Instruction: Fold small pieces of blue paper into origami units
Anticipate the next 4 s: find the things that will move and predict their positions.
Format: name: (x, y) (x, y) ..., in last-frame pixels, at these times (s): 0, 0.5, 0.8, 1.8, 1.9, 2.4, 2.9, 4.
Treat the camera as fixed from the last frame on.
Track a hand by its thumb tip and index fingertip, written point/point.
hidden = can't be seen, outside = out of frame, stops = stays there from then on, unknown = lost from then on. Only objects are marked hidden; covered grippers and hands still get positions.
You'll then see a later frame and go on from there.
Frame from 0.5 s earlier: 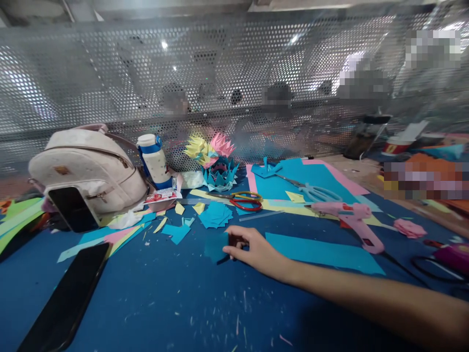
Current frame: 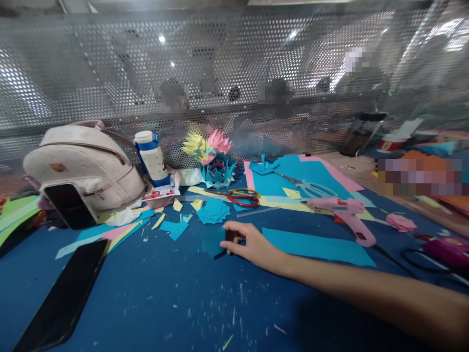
right hand: (219, 244)/(227, 242) (219, 245)/(226, 244) (218, 246)/(222, 244) (219, 238)/(216, 237) (219, 238)/(216, 237) (219, 240)/(217, 240) (221, 235)/(222, 242) (222, 243)/(230, 246)

